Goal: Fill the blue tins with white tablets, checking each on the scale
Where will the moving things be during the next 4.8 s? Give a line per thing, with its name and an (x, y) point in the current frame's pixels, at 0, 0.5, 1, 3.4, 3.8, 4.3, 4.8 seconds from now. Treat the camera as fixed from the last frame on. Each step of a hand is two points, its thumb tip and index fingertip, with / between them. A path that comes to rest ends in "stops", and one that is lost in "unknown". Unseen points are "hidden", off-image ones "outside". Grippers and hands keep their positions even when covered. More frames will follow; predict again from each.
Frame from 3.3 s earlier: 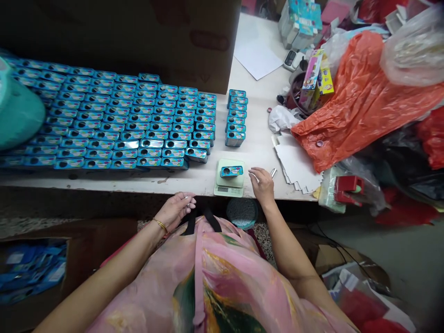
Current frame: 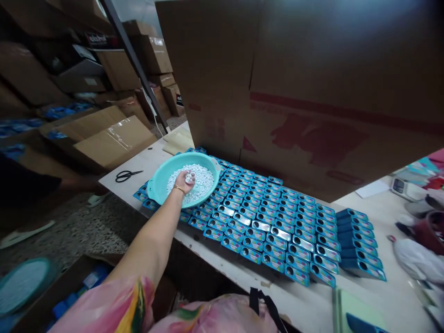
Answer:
handful of white tablets: (189, 178) (205, 182) (335, 302) outside outside outside outside
left hand: (191, 172)/(193, 174) (205, 175)/(206, 177) (333, 299)/(341, 306) outside (380, 327)/(388, 327) (353, 332)/(358, 328) outside

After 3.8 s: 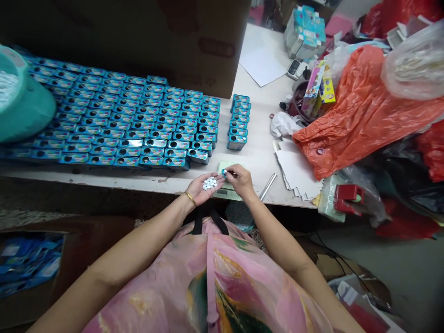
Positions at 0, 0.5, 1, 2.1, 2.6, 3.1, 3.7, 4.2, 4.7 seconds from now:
handful of white tablets: (210, 183) (190, 193) (190, 198) (203, 185) (192, 193) (186, 196) (200, 195) (188, 208) (202, 190)
left hand: (212, 175)/(215, 173) (192, 186)/(196, 182) (191, 191)/(197, 187) (204, 177)/(212, 173) (193, 185)/(200, 180) (188, 189)/(193, 182) (202, 187)/(209, 180) (191, 198)/(194, 196) (206, 181)/(208, 178)
right hand: (228, 173)/(224, 172) (243, 170)/(237, 167) (250, 172)/(247, 167) (228, 175)/(223, 172) (240, 167)/(234, 164) (241, 174)/(233, 170) (221, 184)/(215, 178) (193, 206)/(191, 203) (209, 188)/(204, 187)

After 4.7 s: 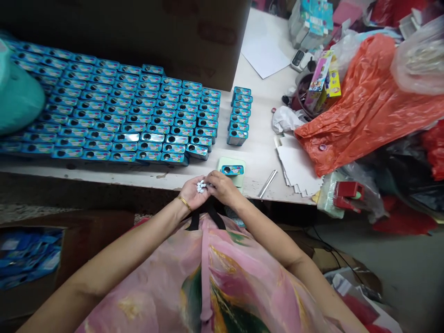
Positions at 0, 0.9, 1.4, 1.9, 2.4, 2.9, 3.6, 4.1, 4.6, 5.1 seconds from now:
blue tin: (232, 170) (232, 170) (232, 170) (232, 170) (200, 164) (194, 159) stops
blue tin: (237, 135) (237, 135) (237, 135) (237, 135) (237, 135) (237, 135) (232, 136) (228, 167) (232, 167) (234, 168)
handful of white tablets: (201, 187) (179, 190) (179, 197) (196, 192) (170, 200) (157, 203) (159, 202) (164, 201) (189, 201) (183, 202)
left hand: (205, 177)/(207, 174) (181, 183)/(187, 177) (180, 189)/(187, 183) (198, 183)/(205, 179) (174, 189)/(174, 191) (161, 193)/(160, 193) (162, 192)/(161, 192) (168, 191)/(168, 192) (192, 189)/(195, 191) (189, 194)/(192, 190)
right hand: (208, 185)/(203, 183) (249, 164)/(246, 161) (242, 170)/(238, 168) (217, 176)/(211, 173) (204, 171)/(201, 161) (245, 137)/(245, 134) (234, 137)/(231, 136) (233, 168)/(231, 171) (202, 191)/(198, 187) (240, 173)/(240, 160)

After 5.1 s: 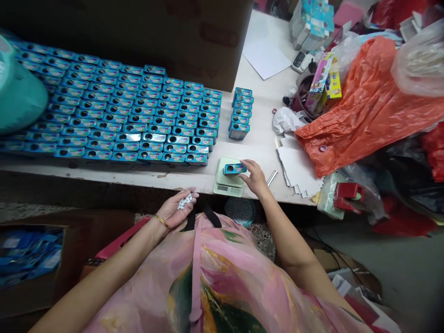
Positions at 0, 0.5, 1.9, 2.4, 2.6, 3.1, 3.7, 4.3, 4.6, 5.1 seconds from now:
blue tin: (234, 168) (234, 168) (234, 168) (234, 168) (234, 168) (234, 168) (235, 168) (185, 175) (178, 169) (178, 169)
blue tin: (239, 129) (239, 129) (239, 129) (239, 129) (239, 129) (239, 129) (239, 129) (239, 129) (239, 129) (232, 138)
handful of white tablets: (185, 202) (199, 191) hidden (194, 199) (197, 193) (196, 194) (176, 198) (175, 199) (178, 191) (172, 189)
left hand: (190, 194)/(193, 190) (202, 179)/(209, 178) unknown
right hand: (240, 174)/(240, 161) (204, 194)/(196, 187) (198, 204)/(194, 200) (203, 195)/(198, 193) (227, 174)/(223, 171) (235, 168)/(231, 163) (239, 174)/(241, 159) (191, 180)/(187, 170) (212, 154)/(207, 147) (240, 140)/(235, 139)

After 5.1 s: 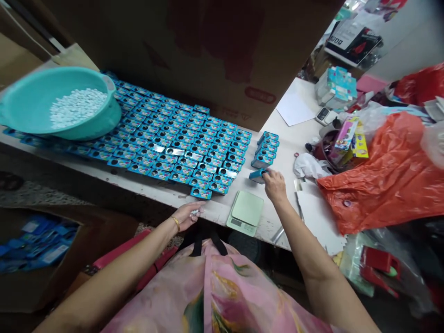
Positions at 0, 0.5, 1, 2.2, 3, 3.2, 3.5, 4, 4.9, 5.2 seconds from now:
blue tin: (258, 176) (253, 210) (253, 210) (253, 210) (253, 210) (253, 210) (253, 210) (254, 208) (176, 193) (177, 188)
handful of white tablets: (194, 214) (209, 225) hidden (221, 227) (219, 224) (218, 222) (222, 223) (196, 222) (175, 214) (175, 201)
left hand: (202, 207)/(204, 204) (210, 212)/(217, 216) (197, 215)/(207, 224) (222, 218)/(228, 220) (220, 215)/(225, 215) (219, 216)/(225, 215) (223, 213)/(230, 215) (199, 216)/(202, 215) (178, 210)/(179, 206) (179, 196)/(176, 194)
right hand: (266, 179)/(261, 177) (232, 224)/(226, 214) (207, 237)/(196, 231) (256, 209)/(253, 204) (271, 210)/(268, 205) (271, 211)/(267, 206) (253, 216)/(248, 211) (260, 214)/(262, 199) (179, 199)/(178, 195) (222, 179)/(221, 171)

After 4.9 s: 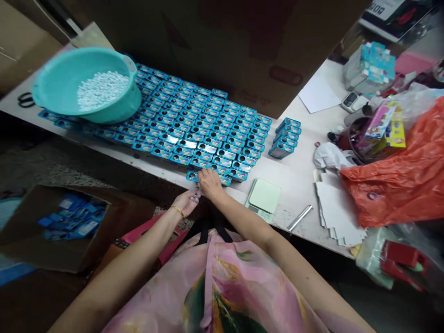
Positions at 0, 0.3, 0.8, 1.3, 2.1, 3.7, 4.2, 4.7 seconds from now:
blue tin: (281, 148) (281, 148) (276, 158) (266, 195) stops
handful of white tablets: (195, 196) (194, 184) (198, 207) (227, 210) hidden hidden hidden hidden
handful of white tablets: hidden hidden hidden hidden hidden hidden (70, 85) (167, 159)
left hand: (198, 193)/(199, 189) (197, 180)/(195, 178) (201, 203)/(205, 197) (225, 202)/(232, 202) (231, 198)/(244, 201) (125, 87)/(123, 88) (64, 79)/(66, 72) (167, 148)/(172, 144)
right hand: (199, 181)/(198, 178) (242, 163)/(241, 156) (284, 162)/(279, 161) (239, 213)/(236, 208) (239, 215)/(236, 214) unknown

